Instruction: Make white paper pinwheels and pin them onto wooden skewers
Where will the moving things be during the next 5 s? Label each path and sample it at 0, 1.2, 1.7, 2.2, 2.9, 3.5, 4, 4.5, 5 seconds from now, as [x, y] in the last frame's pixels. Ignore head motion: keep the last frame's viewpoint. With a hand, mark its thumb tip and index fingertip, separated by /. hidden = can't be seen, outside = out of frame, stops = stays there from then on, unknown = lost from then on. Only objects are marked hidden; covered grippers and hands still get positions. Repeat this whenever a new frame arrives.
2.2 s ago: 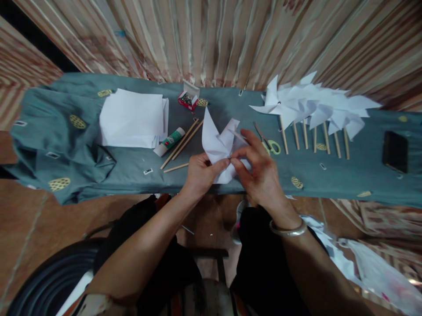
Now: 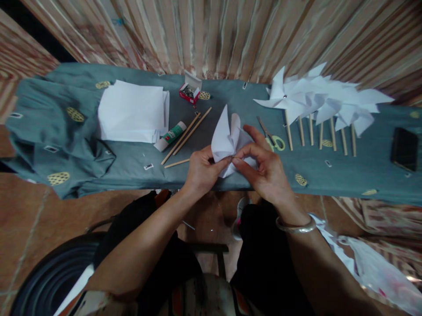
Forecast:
white paper pinwheel: [231, 151] [220, 145] [213, 145] [226, 150] stops
small metal thumbtack: [233, 157] [249, 153] hidden hidden hidden hidden hidden hidden hidden
left hand: [233, 159]/[231, 158] [228, 153]/[223, 150] [226, 153]/[219, 149] [236, 160]/[231, 154] [231, 159]/[226, 156] [232, 159]/[227, 156] [232, 158]/[226, 156] [235, 160]/[230, 158] [235, 158]/[230, 158]
right hand: [232, 160]/[234, 161] [249, 156]/[250, 158] [243, 161]/[242, 162] [246, 143]/[248, 141] [238, 161]/[230, 156] [237, 162]/[228, 154] [236, 162]/[227, 155] [236, 158]/[229, 155] [237, 156]/[230, 156]

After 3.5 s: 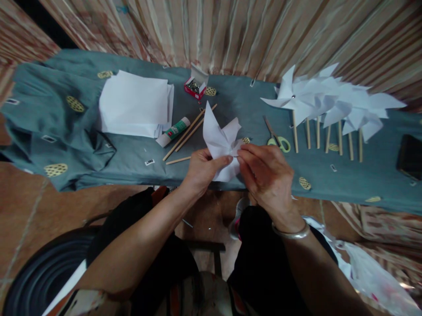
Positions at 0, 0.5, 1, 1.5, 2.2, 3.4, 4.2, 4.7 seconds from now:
left hand: [237, 158]/[231, 156] [237, 158]/[231, 155] [240, 160]/[235, 157] [241, 158]/[235, 158] [240, 155]/[234, 152] [237, 148]/[232, 151] [234, 145]/[232, 153] [240, 153]/[235, 154]
right hand: [242, 162]/[233, 153] [242, 162]/[232, 154] [241, 158]/[234, 154] [243, 156]/[236, 155] [246, 155]/[248, 151] [242, 160]/[241, 161] [239, 164]/[236, 164] [241, 158]/[242, 161]

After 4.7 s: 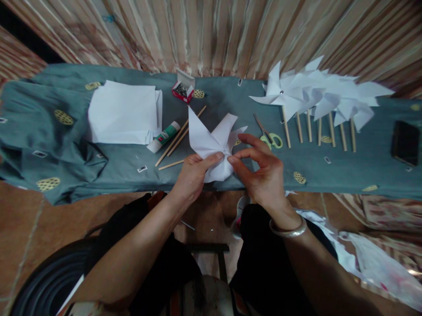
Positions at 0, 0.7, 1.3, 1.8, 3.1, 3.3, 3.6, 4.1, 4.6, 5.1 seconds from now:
left hand: [228, 154]/[224, 155] [229, 156]/[225, 154] [226, 152]/[222, 149] [226, 155]/[224, 150] [223, 155]/[222, 154] [223, 155]/[221, 153] [222, 155]/[221, 153] [224, 157]/[221, 155] [225, 162]/[223, 161] [226, 164]/[224, 162]
right hand: [231, 158]/[232, 161] [230, 157]/[230, 160] [247, 143]/[250, 132] [240, 138]/[244, 140] [232, 155]/[219, 148] [230, 157]/[217, 148] [229, 161]/[216, 151] [230, 156]/[219, 150] [231, 162]/[222, 159] [231, 164]/[225, 158]

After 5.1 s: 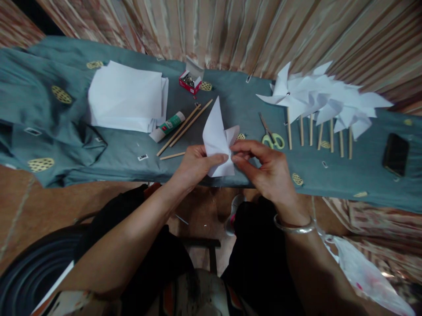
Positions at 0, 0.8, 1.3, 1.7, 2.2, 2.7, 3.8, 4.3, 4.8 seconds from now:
white paper pinwheel: [222, 147] [225, 147] [226, 148] [226, 148] [227, 149] [225, 148] [213, 122] [214, 121] [222, 126]
small metal thumbtack: hidden hidden hidden hidden hidden hidden [240, 152] [241, 153] [252, 144]
left hand: [231, 158]/[228, 157] [227, 157]/[225, 157] [229, 159]/[228, 159] [230, 159]/[228, 160] [231, 160]/[230, 159] [232, 161]/[232, 160] [216, 130]/[208, 127] [224, 128]/[217, 122] [229, 134]/[227, 133]
right hand: [235, 158]/[230, 152] [239, 159]/[235, 159] [235, 158]/[230, 159] [235, 157]/[232, 158] [236, 157]/[232, 158] [236, 157]/[232, 157] [244, 153]/[237, 151] [243, 153]/[238, 155] [253, 146]/[249, 145]

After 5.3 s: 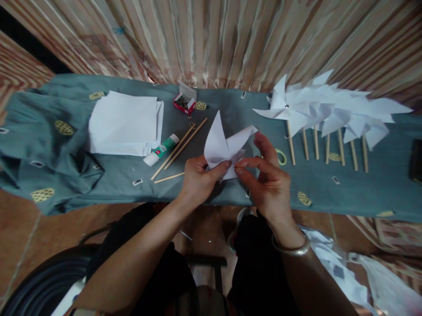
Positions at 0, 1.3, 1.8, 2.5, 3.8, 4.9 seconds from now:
white paper pinwheel: [226, 154] [227, 156] [226, 157] [227, 158] [230, 160] [221, 167]
small metal thumbtack: [235, 164] [233, 165] [233, 165] [234, 167] [234, 170] [226, 179]
left hand: [230, 163]/[230, 162] [232, 166]/[230, 167] [234, 167]/[231, 168] [235, 168]/[231, 167] [234, 172]/[232, 169] [228, 183]/[226, 176]
right hand: [238, 168]/[235, 168] [235, 168]/[235, 167] [235, 168]/[231, 166] [236, 170]/[237, 169] [237, 172]/[238, 173] [225, 183]/[234, 159]

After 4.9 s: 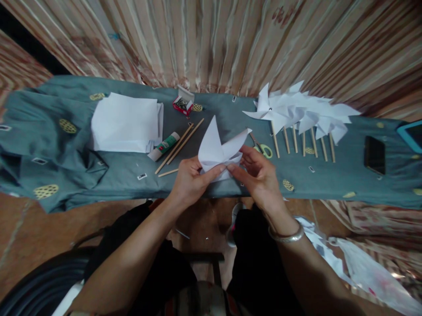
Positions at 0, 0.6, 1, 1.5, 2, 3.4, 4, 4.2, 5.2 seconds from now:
right hand: [225, 167]/[231, 149] [226, 167]/[227, 158] [224, 166]/[228, 165] [223, 164]/[227, 172] [223, 164]/[228, 174] [227, 164]/[230, 173] [225, 164]/[232, 174] [225, 164]/[232, 175] [224, 163]/[225, 167]

